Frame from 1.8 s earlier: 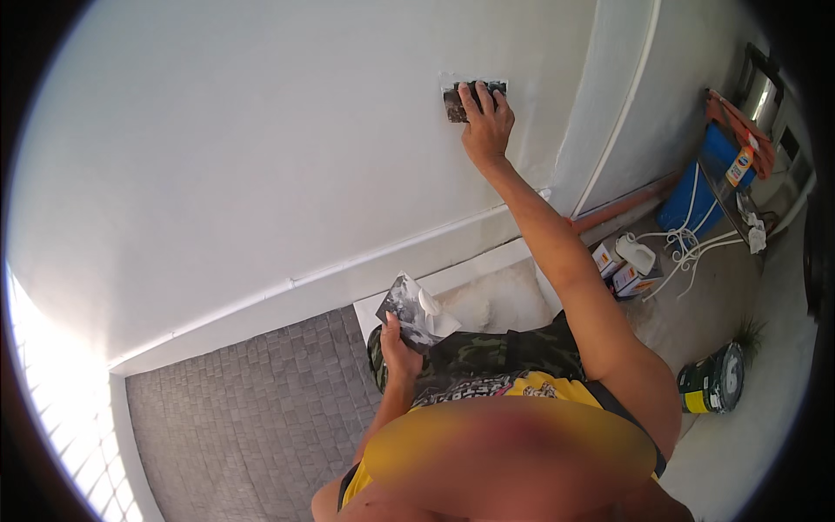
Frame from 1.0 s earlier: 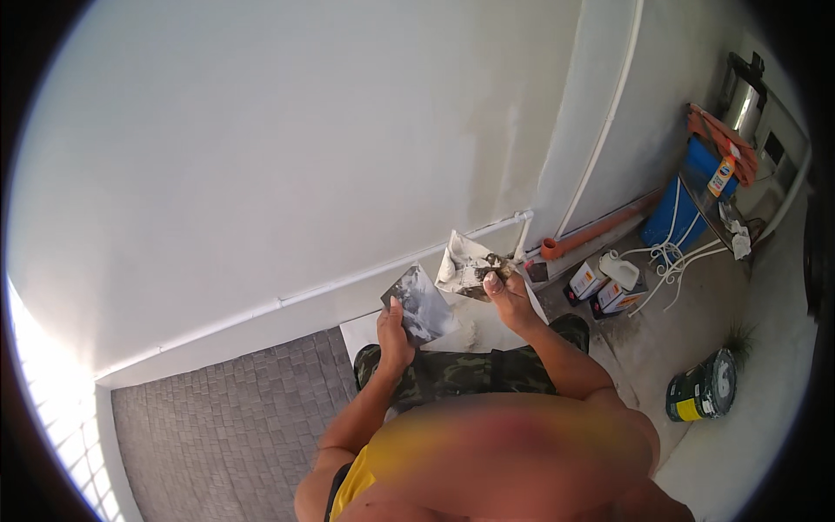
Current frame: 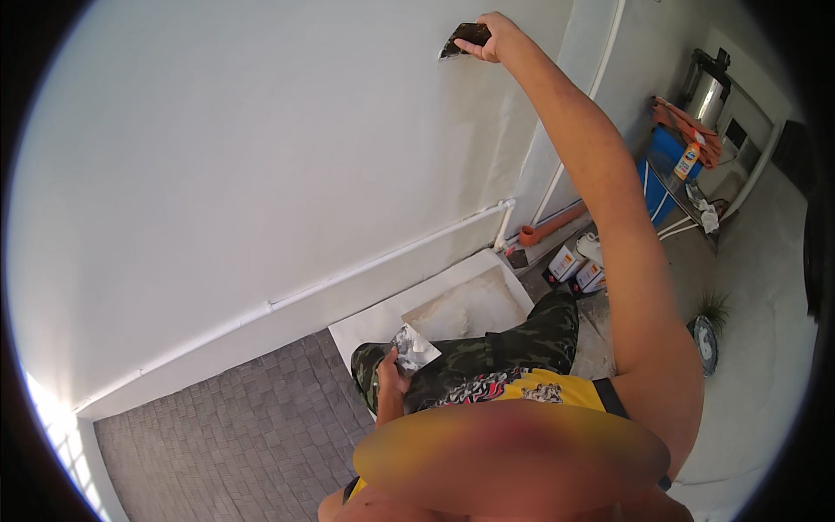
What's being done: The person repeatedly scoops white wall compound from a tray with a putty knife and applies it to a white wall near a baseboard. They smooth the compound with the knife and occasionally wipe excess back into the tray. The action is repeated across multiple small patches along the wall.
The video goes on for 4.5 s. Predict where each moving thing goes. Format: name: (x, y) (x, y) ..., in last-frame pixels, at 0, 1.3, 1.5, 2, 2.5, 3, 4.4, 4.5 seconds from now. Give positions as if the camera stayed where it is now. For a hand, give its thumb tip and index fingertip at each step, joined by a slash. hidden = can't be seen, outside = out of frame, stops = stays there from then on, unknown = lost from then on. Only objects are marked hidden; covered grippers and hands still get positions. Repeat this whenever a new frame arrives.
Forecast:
wide square metal scraper blade: (412, 350) (415, 309) (416, 313) (409, 307) (409, 306) (468, 293) hidden hidden
small dark putty knife: (466, 40) hidden hidden outside (498, 123) (480, 300) (476, 316) (479, 325)
left hand: (395, 348)/(404, 343) (396, 308)/(407, 296) (397, 314)/(409, 304) (386, 308)/(398, 296) (381, 307)/(396, 291) (467, 322)/(466, 293) (316, 154)/(329, 148) (327, 158)/(339, 155)

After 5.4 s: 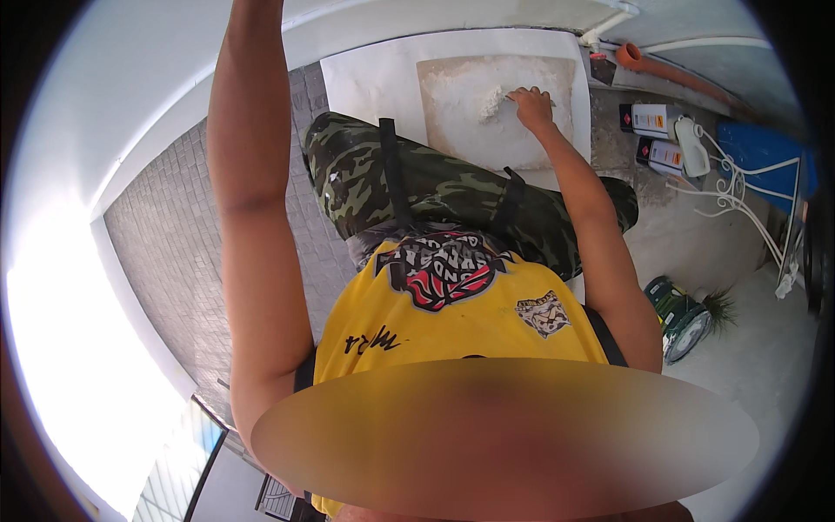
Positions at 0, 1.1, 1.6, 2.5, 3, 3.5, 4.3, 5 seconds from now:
wide square metal scraper blade: hidden hidden hidden (421, 95) (421, 97) (410, 90) (407, 138) (400, 144)
small dark putty knife: (528, 99) (528, 90) (523, 97) (557, 134) (563, 115) (518, 98) (524, 85) (524, 124)
right hand: (528, 106)/(514, 99) (530, 97)/(514, 94) (519, 104)/(508, 103) (559, 123)/(557, 123) (565, 107)/(564, 104) (518, 112)/(515, 100) (520, 91)/(506, 89) (516, 122)/(510, 114)

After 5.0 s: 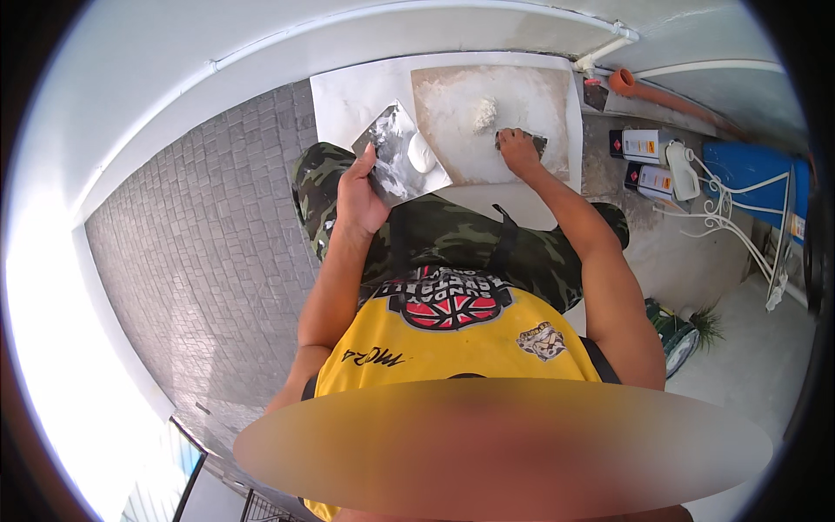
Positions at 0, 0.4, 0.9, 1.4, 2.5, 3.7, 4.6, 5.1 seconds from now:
wide square metal scraper blade: (401, 155) (398, 158) (398, 153) (476, 132) (482, 145) hidden hidden hidden
small dark putty knife: (521, 142) (527, 123) (522, 141) (546, 173) (564, 237) hidden hidden hidden
left hand: (367, 147)/(390, 138) (365, 148)/(387, 140) (372, 143)/(386, 135) (462, 113)/(481, 112) (471, 117)/(499, 120) unknown
right hand: (512, 141)/(506, 132) (528, 124)/(513, 115) (526, 147)/(510, 138) (544, 193)/(525, 173) (557, 256)/(553, 232) (741, 51)/(734, 36) unknown

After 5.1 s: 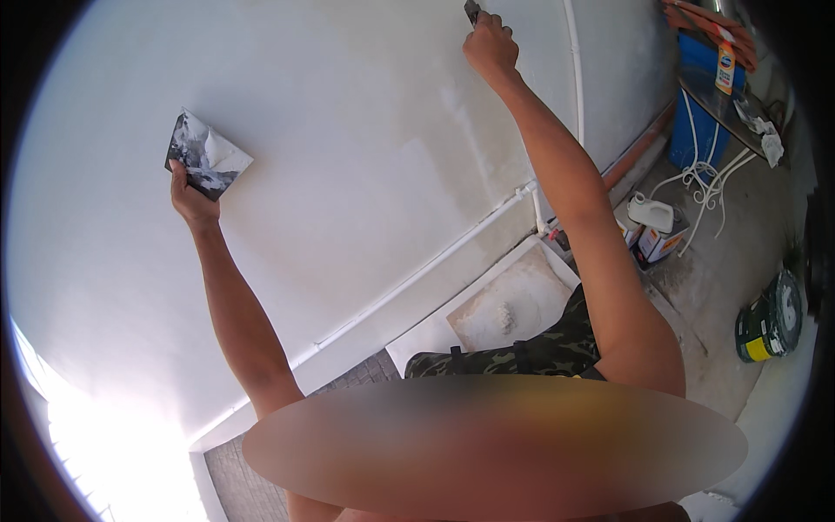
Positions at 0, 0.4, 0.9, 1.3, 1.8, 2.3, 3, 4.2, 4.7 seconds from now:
small dark putty knife: (474, 14) (461, 11) (460, 28) (478, 16) outside (465, 24) (402, 69) (443, 99) (457, 122)
right hand: (473, 39)/(477, 22) (467, 37)/(470, 16) (466, 54)/(469, 36) (468, 38)/(475, 22) (440, 25)/(445, 5) (466, 51)/(470, 28) (427, 84)/(422, 57) (459, 117)/(454, 92) (471, 141)/(470, 116)

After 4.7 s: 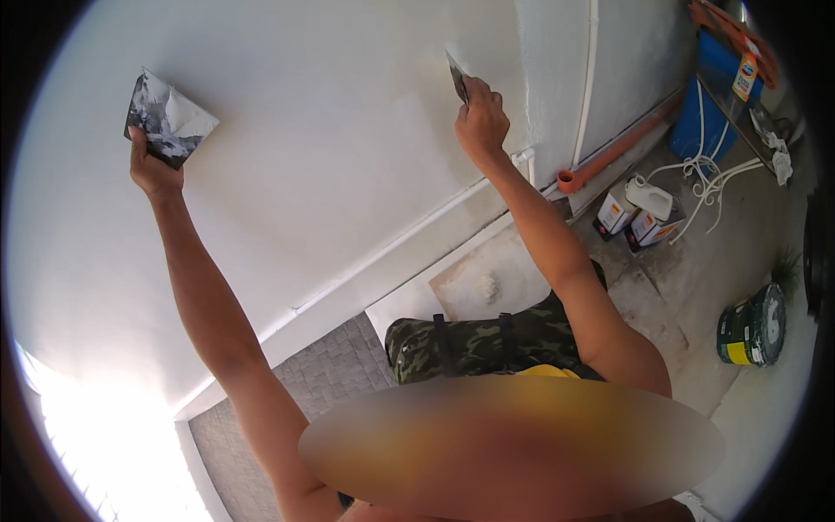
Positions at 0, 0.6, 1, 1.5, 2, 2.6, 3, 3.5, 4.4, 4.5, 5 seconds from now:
wide square metal scraper blade: (168, 119) (172, 117) (222, 153) (434, 330) (430, 328) (424, 263) (467, 301) (251, 115) (242, 106) stops
small dark putty knife: (458, 78) (499, 75) (471, 95) (458, 84) (455, 57) (491, 264) (507, 274) (534, 102) (524, 89) (503, 90) (477, 69)
left hand: (135, 129)/(151, 105) (135, 127)/(152, 102) (185, 172)/(204, 144) (412, 330)/(424, 320) (408, 327)/(421, 316) (401, 264)/(416, 251) (470, 312)/(475, 289) (214, 113)/(240, 115) (204, 106)/(223, 98) stops
right hand: (472, 101)/(474, 73) (494, 92)/(498, 67) (479, 109)/(483, 88) (470, 100)/(470, 75) (461, 78)/(468, 55) (502, 273)/(484, 258) (520, 266)/(504, 258) (530, 111)/(529, 108) (511, 103)/(519, 87) (494, 107)/(505, 89) (475, 87)/(488, 69)

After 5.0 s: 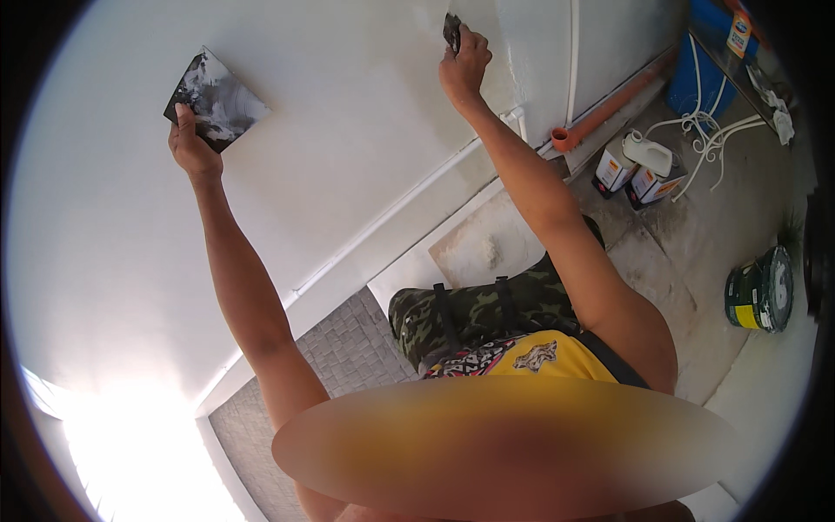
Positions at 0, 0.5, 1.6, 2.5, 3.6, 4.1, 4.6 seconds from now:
wide square metal scraper blade: (215, 102) (215, 103) (214, 103) (214, 103) (214, 103) (215, 103) (272, 122)
small dark putty knife: (453, 31) (467, 27) (438, 28) (510, 69) (507, 59) (513, 78) (489, 144)
left hand: (176, 106)/(195, 94) (176, 107)/(193, 95) (174, 108)/(193, 95) (173, 108)/(191, 96) (174, 109)/(191, 96) (177, 108)/(194, 97) (238, 122)/(260, 108)
right hand: (453, 49)/(464, 30) (462, 49)/(473, 26) (438, 49)/(454, 23) (498, 86)/(507, 67) (493, 80)/(500, 61) (504, 97)/(511, 81) (490, 159)/(482, 147)

